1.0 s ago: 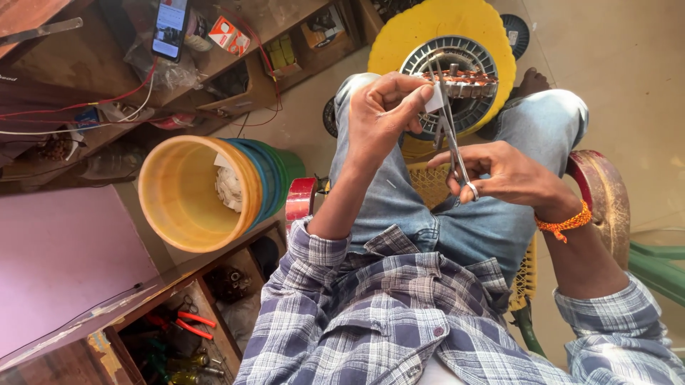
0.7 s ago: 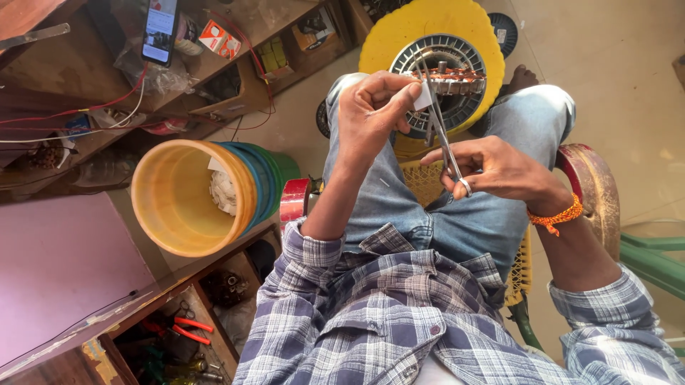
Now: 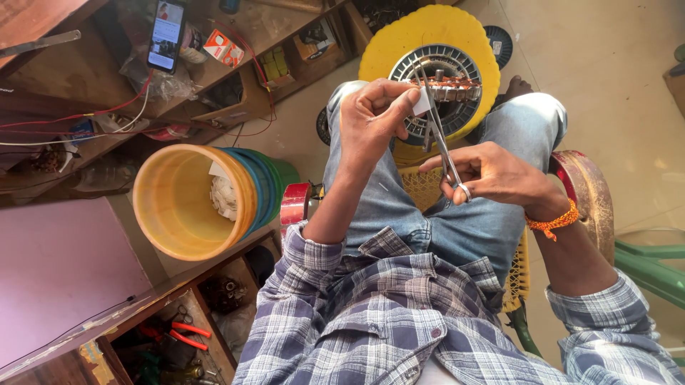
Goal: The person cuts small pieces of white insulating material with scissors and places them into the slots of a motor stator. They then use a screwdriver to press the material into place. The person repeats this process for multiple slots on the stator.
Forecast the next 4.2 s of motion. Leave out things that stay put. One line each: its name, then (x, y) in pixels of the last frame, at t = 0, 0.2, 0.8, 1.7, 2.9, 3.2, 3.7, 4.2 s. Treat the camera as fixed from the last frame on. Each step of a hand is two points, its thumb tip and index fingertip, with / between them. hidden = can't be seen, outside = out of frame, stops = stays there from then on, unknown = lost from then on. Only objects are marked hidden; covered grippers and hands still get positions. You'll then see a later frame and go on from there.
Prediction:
metal scissors: (440, 137) (440, 137) (436, 135) (508, 141) (447, 158) (429, 177) stops
small white insulating paper piece: (422, 102) (422, 101) (413, 100) (450, 190) (420, 158) (414, 153) stops
left hand: (413, 94)/(415, 91) (413, 94)/(415, 91) (404, 91)/(408, 90) (450, 190)/(447, 172) (413, 155)/(416, 150) (407, 150)/(411, 146) (406, 147)/(410, 144) (403, 145)/(407, 143)
right hand: (449, 198)/(422, 168) (450, 197)/(423, 168) (452, 191)/(441, 180) (461, 185)/(460, 175) (438, 210)/(429, 188) (441, 238)/(418, 212) (441, 234)/(423, 216) (442, 232)/(426, 215)

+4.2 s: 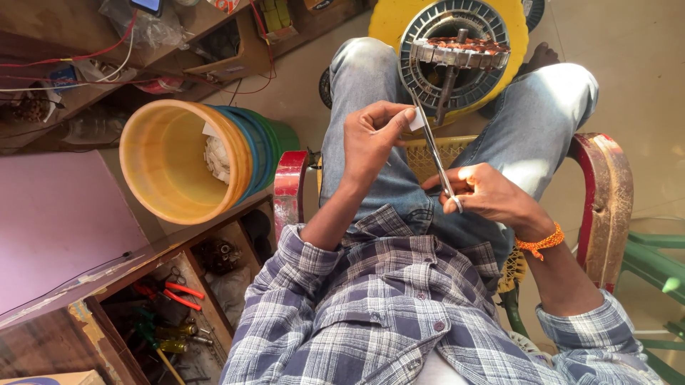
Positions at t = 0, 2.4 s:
metal scissors: (433, 149) outside
small white insulating paper piece: (416, 120) outside
left hand: (409, 113)/(414, 111) outside
right hand: (443, 209)/(427, 190) outside

